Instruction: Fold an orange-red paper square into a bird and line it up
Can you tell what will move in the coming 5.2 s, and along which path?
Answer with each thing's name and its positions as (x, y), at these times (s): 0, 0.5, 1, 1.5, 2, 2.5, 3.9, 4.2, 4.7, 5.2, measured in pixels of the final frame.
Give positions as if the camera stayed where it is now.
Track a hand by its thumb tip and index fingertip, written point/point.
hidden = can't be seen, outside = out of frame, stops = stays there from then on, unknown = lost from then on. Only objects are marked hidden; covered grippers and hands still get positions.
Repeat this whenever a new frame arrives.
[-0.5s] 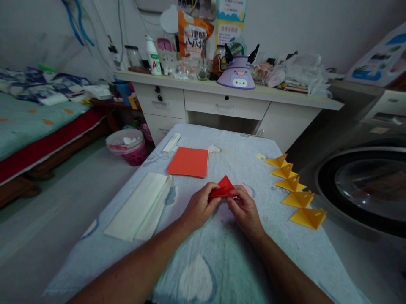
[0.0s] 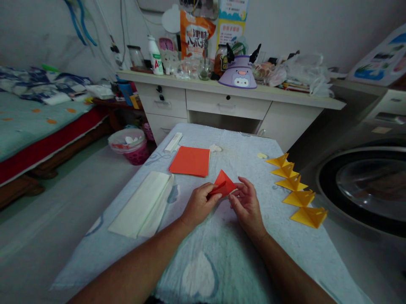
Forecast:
folded orange-red origami paper: (223, 185) (219, 183) (220, 182) (221, 182) (221, 192) (220, 190) (219, 190) (221, 192) (220, 191) (223, 197)
left hand: (221, 195)/(223, 193) (219, 190)/(220, 187) (219, 190)/(221, 185) (220, 192)/(222, 194) (219, 197)/(223, 195) (220, 197)/(223, 193) (223, 202)/(223, 199) (223, 202)/(223, 197) (223, 201)/(223, 201) (225, 208)/(225, 200)
right hand: (232, 195)/(236, 183) (231, 196)/(230, 186) (233, 197)/(233, 184) (232, 200)/(229, 187) (231, 202)/(223, 190) (231, 202)/(228, 190) (229, 202)/(226, 196) (229, 201)/(227, 202) (228, 202)/(226, 205) (228, 199)/(226, 202)

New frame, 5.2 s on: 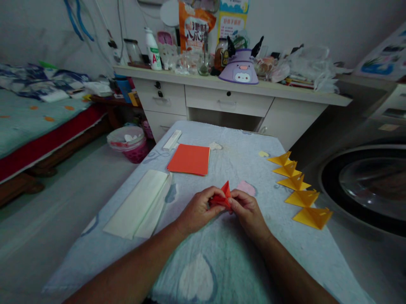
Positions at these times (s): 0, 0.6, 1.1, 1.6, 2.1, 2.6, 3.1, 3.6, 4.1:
folded orange-red origami paper: (223, 197) (224, 204) (225, 208) (226, 209) (224, 208) (225, 207) (227, 201) stops
left hand: (225, 207)/(225, 200) (226, 216)/(228, 198) (229, 217)/(226, 213) (229, 216)/(224, 218) (229, 212)/(224, 215) (229, 212)/(221, 215) (228, 205)/(223, 211) stops
right hand: (228, 199)/(225, 202) (230, 200)/(230, 205) (230, 200)/(231, 206) (234, 197)/(234, 204) (227, 201)/(229, 206) (232, 196)/(233, 202) (238, 190)/(233, 198) (229, 193)/(231, 200) (225, 194)/(229, 195)

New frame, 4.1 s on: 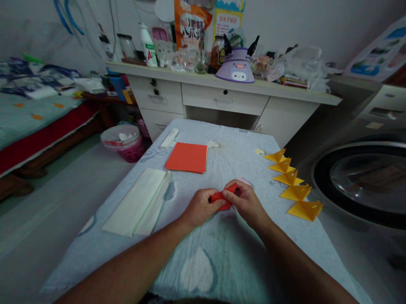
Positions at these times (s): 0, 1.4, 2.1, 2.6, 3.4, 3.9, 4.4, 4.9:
left hand: (226, 201)/(219, 207) (208, 201)/(215, 199) (211, 192)/(214, 193) (211, 190)/(214, 191) (213, 203)/(216, 200) (213, 203)/(217, 199) stops
right hand: (223, 191)/(227, 192) (228, 199)/(220, 198) (225, 193)/(222, 191) (224, 192)/(220, 193) (227, 202)/(217, 196) (231, 200)/(218, 190) (229, 204)/(216, 186) (224, 195)/(225, 193)

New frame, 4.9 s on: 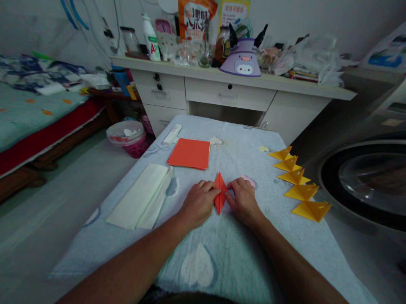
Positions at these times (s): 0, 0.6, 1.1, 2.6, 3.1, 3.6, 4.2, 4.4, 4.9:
left hand: (214, 198)/(221, 194) (216, 197)/(220, 193) (216, 192)/(220, 192) (219, 189)/(218, 174) (211, 191)/(215, 189) (208, 193)/(215, 194) (208, 194)/(215, 195) (208, 193)/(215, 194) (211, 194)/(210, 197)
right hand: (226, 192)/(227, 190) (227, 195)/(225, 189) (227, 193)/(227, 182) (227, 190)/(229, 190) (224, 196)/(220, 192) (227, 202)/(217, 194) (224, 202)/(217, 195) (223, 200)/(217, 196) (222, 190)/(220, 192)

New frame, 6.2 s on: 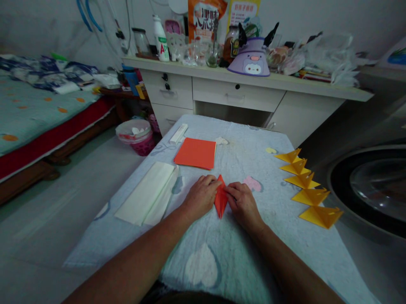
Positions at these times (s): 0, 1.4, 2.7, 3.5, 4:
right hand: (227, 194)/(220, 190) (236, 200)/(221, 194) (231, 197)/(228, 195) (225, 198)/(228, 193) (226, 199)/(227, 194)

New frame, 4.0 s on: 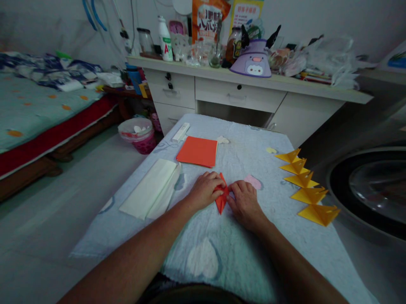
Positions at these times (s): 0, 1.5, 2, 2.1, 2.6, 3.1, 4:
folded orange-red origami paper: (221, 194) (223, 192) (227, 190) (228, 189) (234, 186) (235, 188) (231, 189)
left hand: (222, 192)/(224, 189) (214, 196)/(224, 191) (220, 188)/(224, 189) (220, 187)/(224, 188) (226, 190)/(230, 188) (227, 192)/(231, 189) (228, 187)/(224, 177)
right hand: (227, 196)/(228, 192) (231, 192)/(229, 190) (235, 195)/(227, 186) (234, 200)/(227, 184) (227, 200)/(230, 182) (234, 197)/(231, 186) (234, 196)/(235, 183)

